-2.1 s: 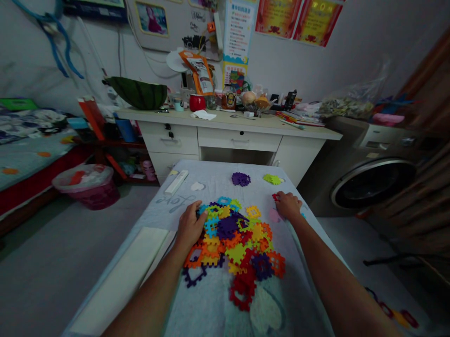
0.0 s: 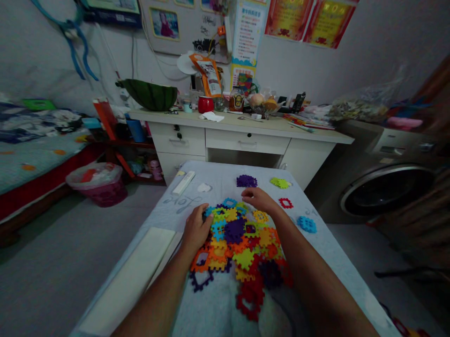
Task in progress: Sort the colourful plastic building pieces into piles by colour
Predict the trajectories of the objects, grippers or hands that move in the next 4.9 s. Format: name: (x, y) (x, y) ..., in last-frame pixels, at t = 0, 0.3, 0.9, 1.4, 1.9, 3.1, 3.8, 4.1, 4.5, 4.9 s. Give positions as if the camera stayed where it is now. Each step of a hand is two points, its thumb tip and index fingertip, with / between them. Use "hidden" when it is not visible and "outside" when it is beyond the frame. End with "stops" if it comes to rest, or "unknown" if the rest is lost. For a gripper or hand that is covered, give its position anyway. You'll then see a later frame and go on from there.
light blue toothed ring piece: (240, 205) (239, 207) (268, 201) (303, 220) (301, 224) hidden hidden hidden hidden hidden
light blue square frame piece: (229, 203) (229, 203) (229, 203) (229, 203) (229, 203) (229, 203) (229, 203) (229, 203) (224, 204) (249, 196)
purple toothed piece: hidden hidden hidden hidden hidden (243, 208) (251, 183) (252, 181) hidden hidden
right hand: (244, 199)/(241, 199) (244, 216)/(241, 212) (274, 200)/(273, 197) (311, 220)/(309, 218) (307, 221)/(302, 217) (241, 215)/(241, 203) (255, 186)/(254, 183) (246, 195)/(242, 191) (232, 207)/(228, 205) (252, 192)/(251, 196)

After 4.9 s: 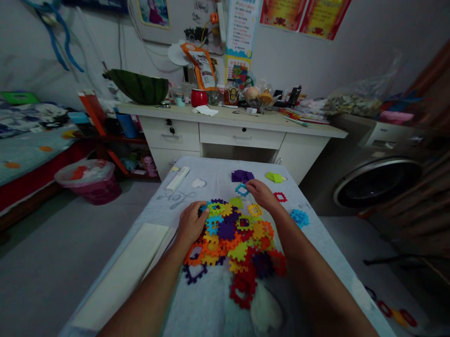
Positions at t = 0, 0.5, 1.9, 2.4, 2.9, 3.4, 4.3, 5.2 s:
light blue square frame piece: (242, 190) (297, 216) hidden hidden hidden hidden hidden hidden
yellow square frame piece: (255, 210) (255, 210) (276, 206) (312, 248) (312, 251) (315, 255) (312, 251) (310, 252)
right hand: (246, 186)/(245, 191) (302, 209)/(299, 212) (280, 214)/(276, 207) (317, 245)/(315, 250) (312, 258)/(309, 245) (291, 224)/(294, 211) (308, 254)/(312, 242) (279, 195)/(287, 191)

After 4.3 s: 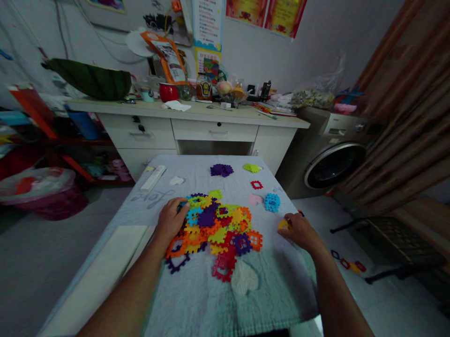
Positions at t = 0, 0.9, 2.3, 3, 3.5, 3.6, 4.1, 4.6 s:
right hand: (280, 228)/(284, 218) (256, 183)/(263, 178) (266, 200)/(275, 189) (277, 220)/(282, 210) (252, 220)/(243, 211) (251, 221)/(244, 214) (251, 212)/(248, 216) (249, 214)/(245, 207)

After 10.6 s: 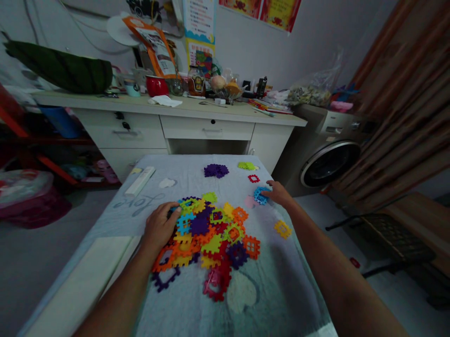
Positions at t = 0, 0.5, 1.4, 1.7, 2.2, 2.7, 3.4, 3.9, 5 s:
yellow square frame piece: (283, 228) (283, 228) (274, 214) (276, 216) (276, 216) (276, 216) (276, 216) (275, 216) hidden
orange square window piece: (240, 214) (240, 214) (240, 214) (240, 214) (240, 214) (240, 214) (240, 214) (240, 214) (267, 208)
right hand: (261, 193)/(265, 184) (256, 196)/(260, 185) (272, 216)/(276, 206) (249, 197)/(248, 190) (213, 182)/(215, 177) (233, 180)/(231, 176) (259, 196)/(262, 185) (273, 219)/(275, 212) (262, 217)/(262, 201)

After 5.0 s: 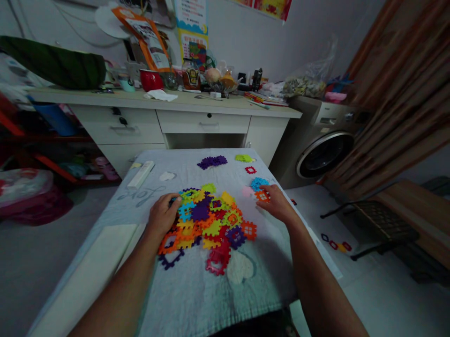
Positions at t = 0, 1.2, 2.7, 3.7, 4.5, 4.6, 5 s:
orange square window piece: (262, 196) (281, 226) stops
orange square window piece: (249, 230) (249, 230) (249, 230) (249, 230) (249, 226) (248, 223) (247, 218)
solid yellow toothed piece: (227, 198) (227, 198) (227, 198) (273, 198) (272, 201) stops
right hand: (258, 203)/(258, 189) (274, 215)/(279, 203) (256, 209)/(256, 198) (278, 195)/(277, 193) (250, 235)/(245, 220) (249, 230)/(245, 216) (252, 212)/(250, 220)

